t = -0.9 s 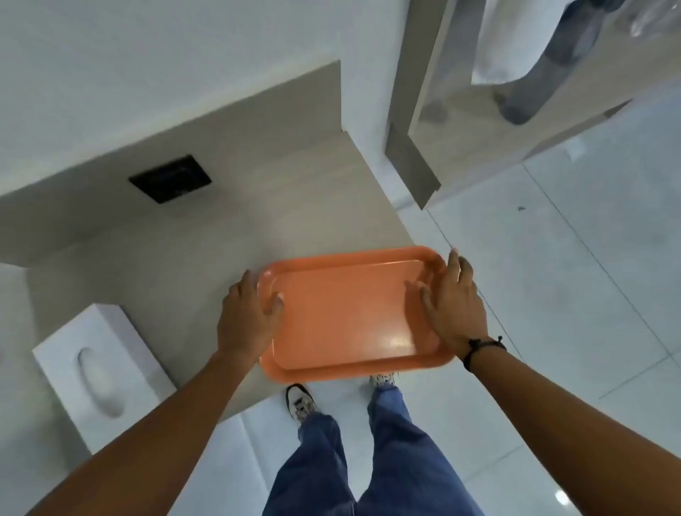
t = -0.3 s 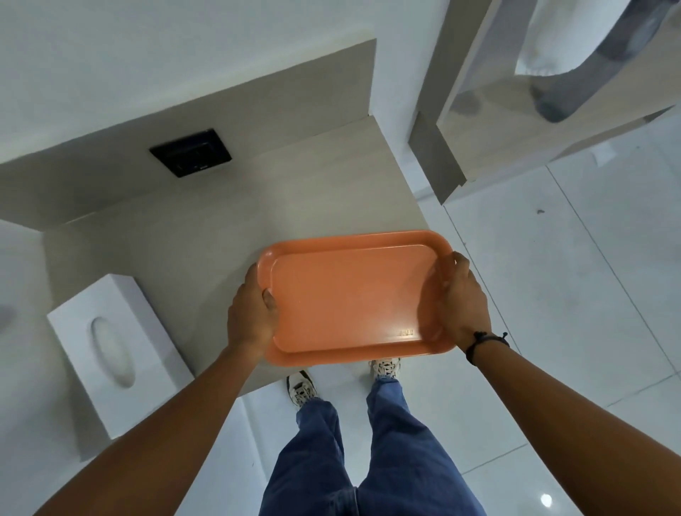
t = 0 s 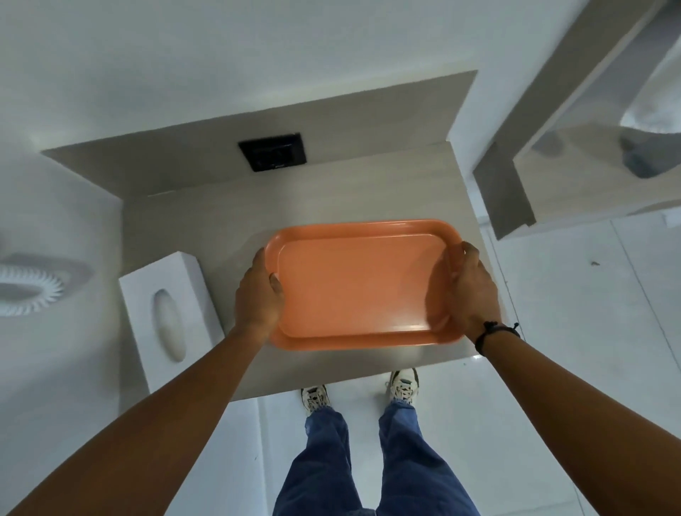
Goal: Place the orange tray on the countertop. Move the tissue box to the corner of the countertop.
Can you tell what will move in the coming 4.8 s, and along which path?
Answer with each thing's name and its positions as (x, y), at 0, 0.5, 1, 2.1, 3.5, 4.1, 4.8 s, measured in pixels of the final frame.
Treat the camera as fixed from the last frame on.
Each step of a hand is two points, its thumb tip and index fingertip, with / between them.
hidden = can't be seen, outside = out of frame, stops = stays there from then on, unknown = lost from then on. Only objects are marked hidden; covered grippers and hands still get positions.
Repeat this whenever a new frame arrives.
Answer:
orange plastic tray: (364, 284) (328, 259) (326, 254) (319, 220) (319, 209) stops
white tissue box: (170, 322) (170, 322) (170, 322) (170, 322) (170, 320) (160, 276) (145, 239)
left hand: (270, 276)/(264, 248) (236, 263)/(224, 238) (263, 277)/(234, 258) (292, 305)/(256, 273) (212, 331)/(134, 337) (195, 294)/(120, 287) (174, 259)/(108, 247)
right hand: (447, 260)/(460, 249) (399, 226)/(408, 214) (400, 252)/(415, 227) (392, 284)/(403, 254) (250, 353)/(243, 303) stops

